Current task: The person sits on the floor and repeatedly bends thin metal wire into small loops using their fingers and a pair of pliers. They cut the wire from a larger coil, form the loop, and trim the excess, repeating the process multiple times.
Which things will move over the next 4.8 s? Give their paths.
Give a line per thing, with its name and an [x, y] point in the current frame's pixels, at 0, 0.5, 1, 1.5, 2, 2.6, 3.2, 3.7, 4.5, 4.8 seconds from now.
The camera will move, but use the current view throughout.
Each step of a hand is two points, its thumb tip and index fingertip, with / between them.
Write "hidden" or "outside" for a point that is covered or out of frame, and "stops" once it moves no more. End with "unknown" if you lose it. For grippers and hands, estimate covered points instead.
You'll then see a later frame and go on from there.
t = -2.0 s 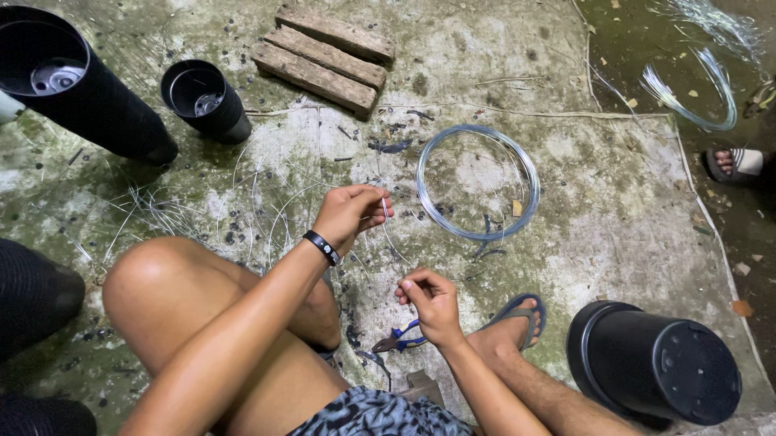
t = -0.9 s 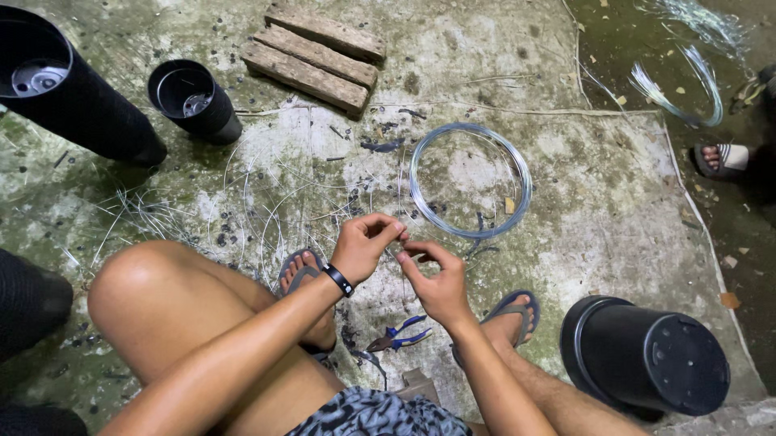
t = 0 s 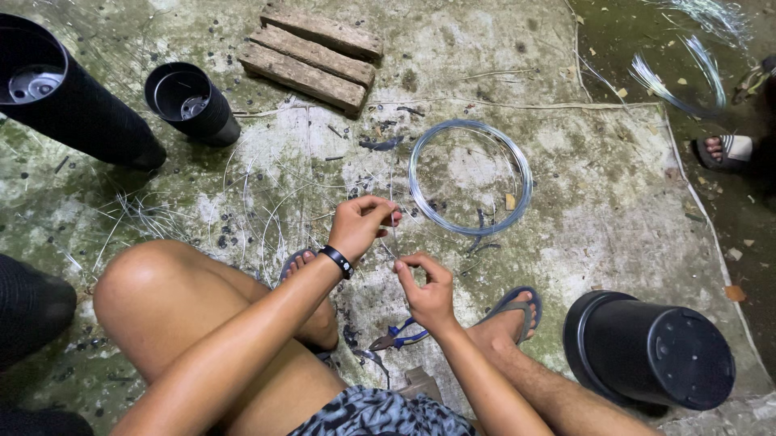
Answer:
blue-handled pliers: [395, 338] [395, 338] [395, 338] [395, 338] [395, 338] [395, 338] [395, 338] [395, 338] [400, 346] [408, 353]
thin metal wire strands: [393, 231] [400, 237] [397, 231] [400, 234] [392, 231] [401, 238] [388, 229] [381, 229] [376, 220] [374, 231]
left hand: [389, 204]/[394, 208] [398, 223]/[403, 226] [393, 206]/[399, 209] [396, 219]/[402, 221] [388, 205]/[395, 207] [399, 225]/[405, 228] [388, 202]/[393, 206] [380, 203]/[383, 204] [370, 220]/[371, 224] [368, 231]/[370, 234]
right hand: [398, 266]/[396, 266] [402, 257]/[401, 251] [398, 265]/[397, 265] [400, 263]/[400, 258] [394, 274]/[392, 272] [397, 264]/[397, 261] [385, 274]/[386, 272] [378, 274]/[378, 272] [418, 350]/[404, 335] [417, 365]/[414, 349]

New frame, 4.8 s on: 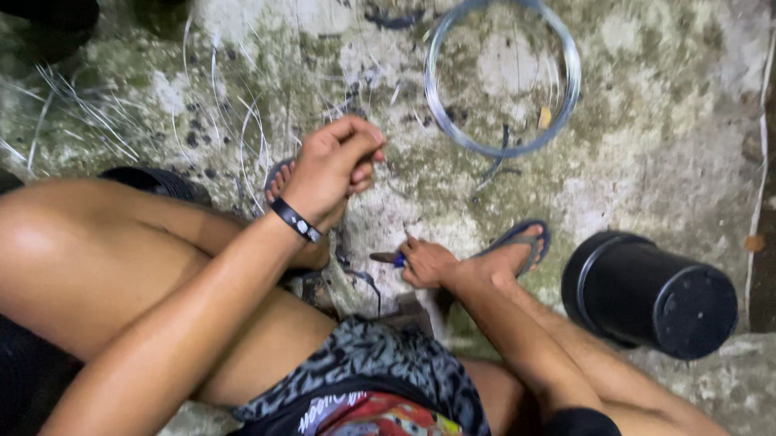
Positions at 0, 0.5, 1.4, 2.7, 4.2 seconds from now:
blue-handled pliers: [399, 259] [471, 176] [444, 147] [459, 123] [438, 145]
thin metal wire strands: [383, 139] [404, 162] [411, 144] [407, 150] [400, 128]
left hand: [375, 139]/[378, 144] [402, 150]/[405, 155] [410, 149]/[413, 154] [406, 150]/[407, 156] [401, 115]/[411, 119]
right hand: [407, 274]/[406, 257] [477, 194]/[483, 187] [448, 172]/[462, 159] [457, 146]/[475, 133] [433, 163]/[449, 149]

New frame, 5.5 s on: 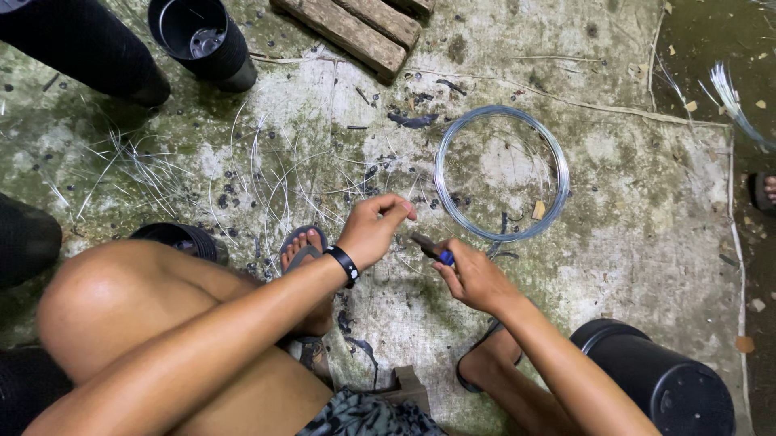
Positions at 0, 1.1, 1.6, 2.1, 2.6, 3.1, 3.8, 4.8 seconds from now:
blue-handled pliers: [439, 253] [410, 327] stops
thin metal wire strands: [410, 214] [397, 201] [414, 234] [422, 239] [428, 236] stops
left hand: [406, 208]/[413, 217] [397, 192]/[404, 203] [412, 224]/[417, 231] [419, 247]/[418, 255] [425, 247]/[419, 253] [426, 254]/[420, 261] [427, 254]/[425, 263] [427, 249]/[425, 250]
right hand: [435, 267]/[446, 257] [382, 275]/[380, 263] [449, 244]/[443, 237] [456, 226]/[445, 216] [441, 222]/[433, 221] [435, 226]/[427, 223] [431, 225]/[424, 219] [435, 269]/[435, 220]

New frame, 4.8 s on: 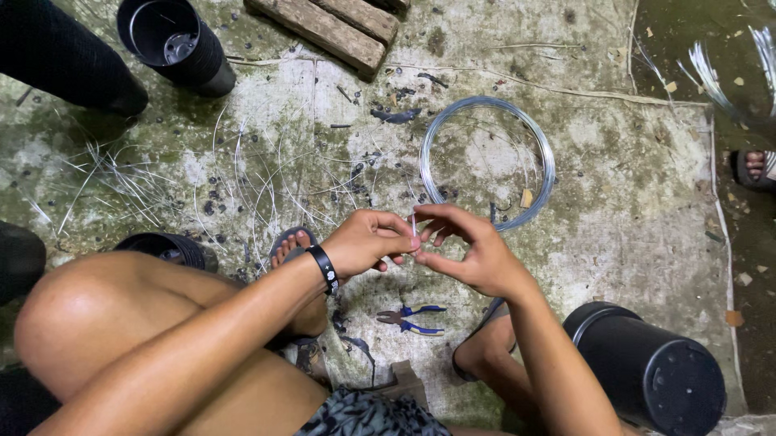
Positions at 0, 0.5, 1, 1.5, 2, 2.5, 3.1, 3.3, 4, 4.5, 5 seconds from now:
left hand: [413, 241]/[411, 242] [413, 239]/[414, 241] [412, 243]/[409, 247] [411, 241]/[408, 244] [413, 242]/[412, 243] [413, 244]/[414, 242] [415, 210]/[415, 212] [414, 203]/[413, 206] [423, 204]/[422, 212] [421, 210]/[418, 214] [420, 215]/[419, 220]
right hand: [421, 261]/[417, 212] [416, 259]/[414, 218] [414, 263]/[410, 227] [416, 259]/[420, 221] [421, 259]/[416, 259] [418, 257]/[418, 263] [407, 267]/[409, 270] [403, 267]/[405, 270] [394, 266]/[395, 269] [408, 253]/[409, 252] [414, 236]/[412, 236]

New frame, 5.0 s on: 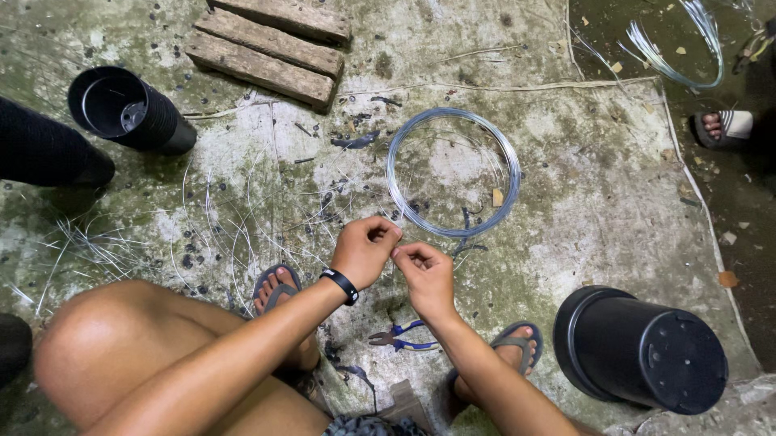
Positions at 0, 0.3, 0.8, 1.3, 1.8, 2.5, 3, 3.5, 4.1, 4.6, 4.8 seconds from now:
thin metal wire strands: [396, 236] [397, 233] [397, 225] [402, 220] [402, 214] [398, 227] [396, 232] stops
left hand: [397, 232]/[397, 237] [397, 222]/[392, 224] [400, 213]/[391, 220] [402, 204]/[406, 210] [403, 205]/[407, 209] [397, 213]/[401, 216] [397, 214]/[402, 217] [395, 218]/[400, 222] [398, 222]/[403, 226] [394, 212]/[399, 217] [397, 215]/[400, 219]
right hand: [395, 253]/[394, 253] [396, 257]/[394, 257] [390, 258]/[389, 259] [392, 259]/[391, 260] [393, 263]/[393, 263] [394, 257]/[392, 256] [392, 260]/[388, 258] [394, 253]/[392, 253] [392, 256]/[388, 254] [379, 271]/[377, 271] [385, 263]/[382, 262]

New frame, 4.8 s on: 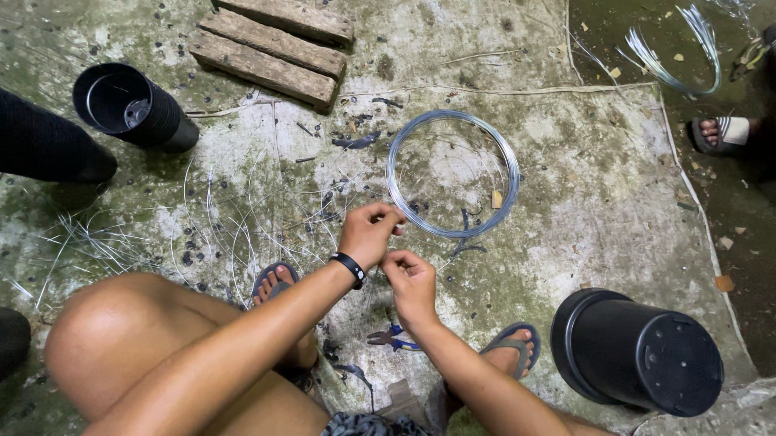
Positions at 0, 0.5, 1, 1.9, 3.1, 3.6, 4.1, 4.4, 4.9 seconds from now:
blue-handled pliers: [394, 338] [394, 338] [394, 338] [394, 338] [394, 338] [399, 342] [426, 257] [407, 248] [407, 239]
left hand: [397, 214]/[401, 218] [401, 216]/[404, 221] [404, 221]/[408, 226] [398, 217]/[405, 224] [398, 227]/[402, 233] [388, 225]/[391, 232] [384, 223]/[388, 231] [385, 221]/[388, 229] [391, 228]/[391, 233]
right hand: [385, 261]/[382, 260] [392, 257]/[388, 258] [396, 253]/[391, 252] [379, 269]/[378, 271] [406, 304]/[407, 300] [418, 352]/[408, 331] [431, 267]/[429, 269] [417, 265]/[410, 248] [415, 255]/[414, 247]

